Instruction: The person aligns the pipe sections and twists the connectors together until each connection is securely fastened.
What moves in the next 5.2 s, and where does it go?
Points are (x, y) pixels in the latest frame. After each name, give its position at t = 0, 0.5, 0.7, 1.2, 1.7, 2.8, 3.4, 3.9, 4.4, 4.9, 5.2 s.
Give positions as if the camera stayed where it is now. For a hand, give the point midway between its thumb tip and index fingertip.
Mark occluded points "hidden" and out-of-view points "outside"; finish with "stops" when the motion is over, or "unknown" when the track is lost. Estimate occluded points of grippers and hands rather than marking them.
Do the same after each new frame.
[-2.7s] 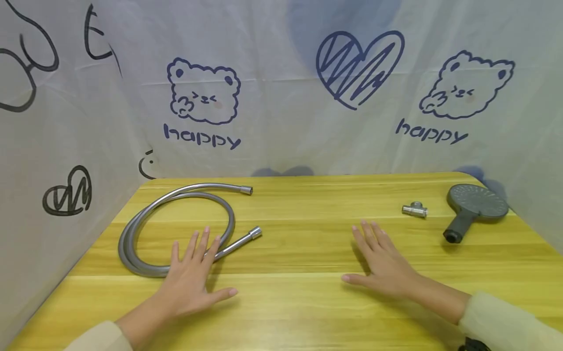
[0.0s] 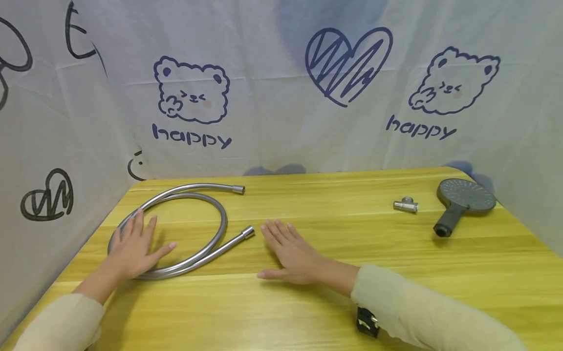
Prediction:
left hand: (170, 226) (161, 221) (157, 220) (147, 220) (146, 224) (134, 225) (134, 225) (135, 227) (136, 228) (139, 229) (142, 230)
right hand: (260, 245) (246, 245) (239, 246) (226, 248) (223, 249) (220, 247) unknown

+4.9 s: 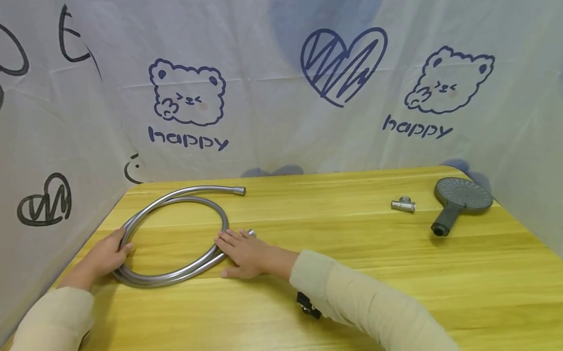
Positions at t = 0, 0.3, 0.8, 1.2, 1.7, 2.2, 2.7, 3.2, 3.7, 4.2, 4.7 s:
coiled silver shower hose: (225, 222) (226, 223) (230, 225) (233, 225) (236, 226) (240, 227) (244, 228) (249, 229) (252, 230) stops
left hand: (135, 232) (137, 233) (140, 234) (143, 235) (147, 236) (152, 235) (156, 236) (159, 238) (161, 238) stops

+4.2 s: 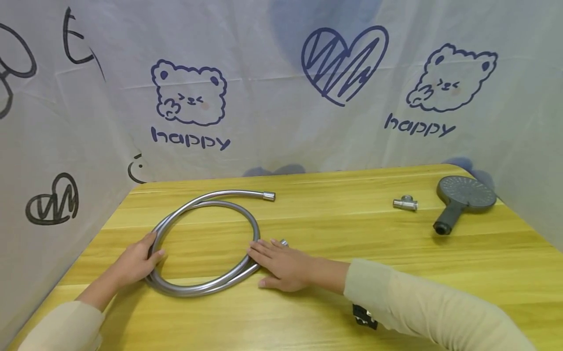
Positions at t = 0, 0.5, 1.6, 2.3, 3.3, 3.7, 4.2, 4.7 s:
coiled silver shower hose: (256, 230) (258, 231) (266, 235) (272, 236) (286, 239) (291, 239) (297, 240) (301, 240)
left hand: (166, 238) (167, 239) (174, 242) (179, 243) (191, 244) (198, 246) unknown

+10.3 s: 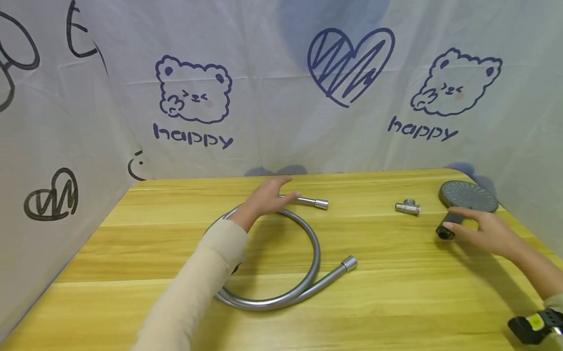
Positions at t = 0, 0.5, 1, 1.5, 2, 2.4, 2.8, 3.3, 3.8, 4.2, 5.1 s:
dark gray handheld shower head: (463, 203) (463, 201) (463, 202) (463, 202) (464, 201) (464, 201) (463, 202) (459, 204) (455, 207) (453, 210) (448, 216)
left hand: (294, 185) (306, 194) (313, 199) (320, 199) (321, 200) (321, 201) (319, 207) (318, 206) (319, 208) stops
right hand: (436, 215) (440, 214) (439, 214) (433, 216) (428, 215) (426, 215) (425, 218) (416, 221) (408, 224) (401, 224) (390, 224)

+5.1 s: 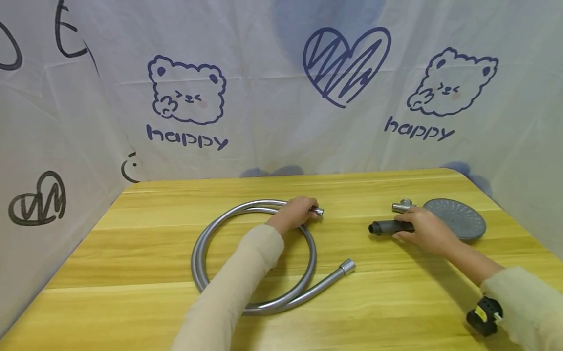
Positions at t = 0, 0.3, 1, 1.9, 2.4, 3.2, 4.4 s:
dark gray handheld shower head: (443, 218) (442, 219) (440, 221) (430, 223) (426, 224) (425, 224) (414, 226)
right hand: (386, 225) (383, 224) (375, 221) (365, 220) (359, 219) (357, 218) (344, 218)

